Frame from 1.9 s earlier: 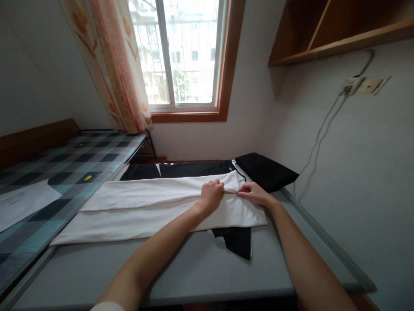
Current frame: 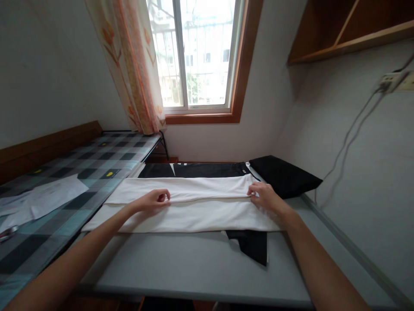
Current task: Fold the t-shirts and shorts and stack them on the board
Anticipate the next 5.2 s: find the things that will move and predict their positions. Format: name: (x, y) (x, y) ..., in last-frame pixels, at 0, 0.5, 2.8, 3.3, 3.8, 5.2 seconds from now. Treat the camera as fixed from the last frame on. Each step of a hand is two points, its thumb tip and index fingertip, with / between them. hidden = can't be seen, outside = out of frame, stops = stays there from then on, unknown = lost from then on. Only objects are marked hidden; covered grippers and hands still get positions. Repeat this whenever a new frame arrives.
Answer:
white t-shirt: (189, 204) (185, 204) (184, 204) (183, 203) (192, 203) (200, 203)
left hand: (169, 201)/(168, 201) (157, 186)/(156, 180) (120, 191)/(118, 210) unknown
right hand: (253, 196)/(248, 197) (221, 188)/(219, 184) (239, 187)/(239, 182) stops

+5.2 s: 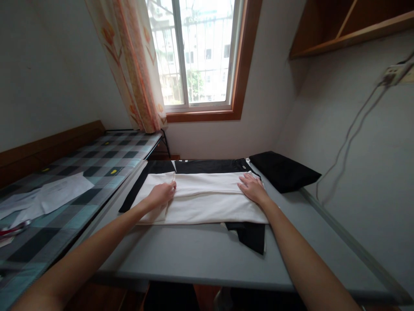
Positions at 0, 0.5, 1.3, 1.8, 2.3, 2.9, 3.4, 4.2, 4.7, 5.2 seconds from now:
left hand: (173, 191)/(174, 190) (176, 192)/(177, 191) (179, 184)/(179, 177) (175, 191)/(174, 185) (176, 188)/(180, 185) (182, 194)/(173, 199) (179, 194)/(177, 198) (182, 188)/(182, 188) (161, 180)/(158, 175) (153, 179)/(153, 180)
right hand: (239, 183)/(239, 178) (239, 183)/(239, 178) (239, 184)/(239, 178) (237, 184)/(236, 181) (237, 184)/(236, 181) (237, 184)/(236, 181) (237, 184)/(236, 180) (237, 184)/(236, 181) (240, 182)/(239, 178) (248, 182)/(256, 175)

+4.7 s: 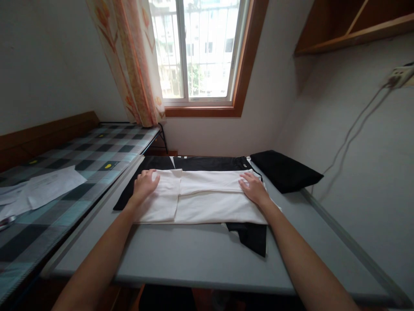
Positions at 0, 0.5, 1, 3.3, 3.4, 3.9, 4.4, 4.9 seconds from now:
white t-shirt: (202, 196) (201, 196) (201, 196) (192, 183) (189, 183) (187, 184) (184, 183) (183, 183)
left hand: (159, 176)/(156, 172) (150, 175)/(150, 176) (149, 175)/(148, 174) (187, 179)/(187, 178) (187, 179)/(187, 178) (196, 183)/(197, 181) (205, 208)/(209, 201) (197, 204)/(201, 200)
right hand: (241, 181)/(240, 177) (249, 181)/(257, 174) (250, 173)/(255, 173) (216, 163)/(218, 162) (200, 170)/(201, 170) (212, 181)/(212, 182) (204, 164)/(205, 164) (203, 160)/(202, 162)

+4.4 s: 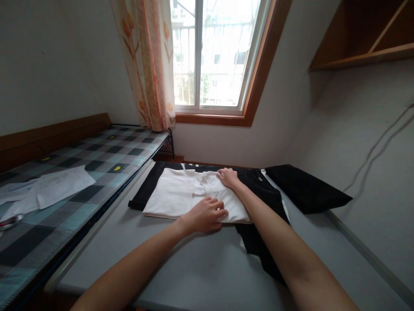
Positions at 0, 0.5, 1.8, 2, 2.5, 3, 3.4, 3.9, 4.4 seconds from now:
left hand: (221, 224)/(224, 216) (211, 218)/(215, 214) (211, 210)/(215, 210) (215, 211)/(216, 210) (214, 221)/(214, 214) (195, 192)/(192, 187) (194, 192)/(195, 190) (201, 190)/(196, 194) (206, 224)/(206, 212)
right hand: (217, 174)/(217, 174) (215, 170)/(214, 171) (211, 180)/(210, 176) (208, 172)/(210, 169) (206, 171)/(207, 169) (237, 182)/(233, 182) (236, 186)/(232, 185) (236, 187)/(232, 186) (233, 183)/(231, 183)

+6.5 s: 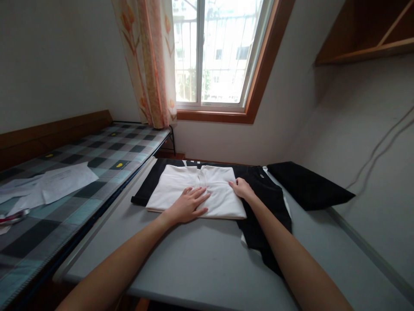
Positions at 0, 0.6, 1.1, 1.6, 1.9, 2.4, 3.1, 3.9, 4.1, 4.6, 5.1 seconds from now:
white t-shirt: (197, 189) (198, 188) (241, 192) (232, 191) (224, 193) (223, 193) (225, 192) (246, 188) (247, 188) (251, 187) (280, 184)
right hand: (229, 182)/(233, 186) (227, 186)/(228, 179) (267, 182)/(269, 177) (246, 162)/(240, 159) (230, 184)/(228, 182) (231, 188)/(229, 182) (234, 195)/(239, 183) (272, 184)/(277, 175) (273, 184)/(273, 185) (272, 184)/(269, 184) (306, 179)/(297, 170)

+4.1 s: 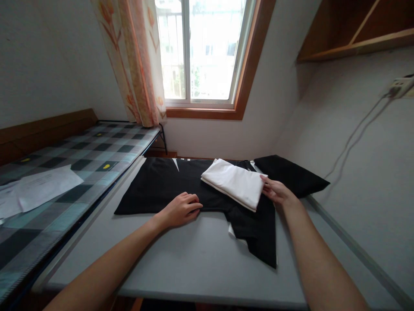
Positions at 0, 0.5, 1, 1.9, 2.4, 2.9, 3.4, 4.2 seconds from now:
white t-shirt: (234, 182) (238, 181) (263, 177) (290, 168) (291, 169) stops
left hand: (199, 211)/(204, 209) (198, 209)/(201, 211) (198, 208)/(202, 211) (198, 208)/(202, 209) (198, 208)/(201, 209) (197, 207)/(201, 209) (198, 208)/(201, 209) (177, 188)/(168, 178)
right hand: (258, 177)/(258, 178) (257, 177)/(255, 177) (286, 170)/(278, 162) (296, 180)/(304, 176) (298, 179)/(308, 180) (313, 180)/(332, 173) (273, 185)/(279, 171) (239, 194)/(240, 184)

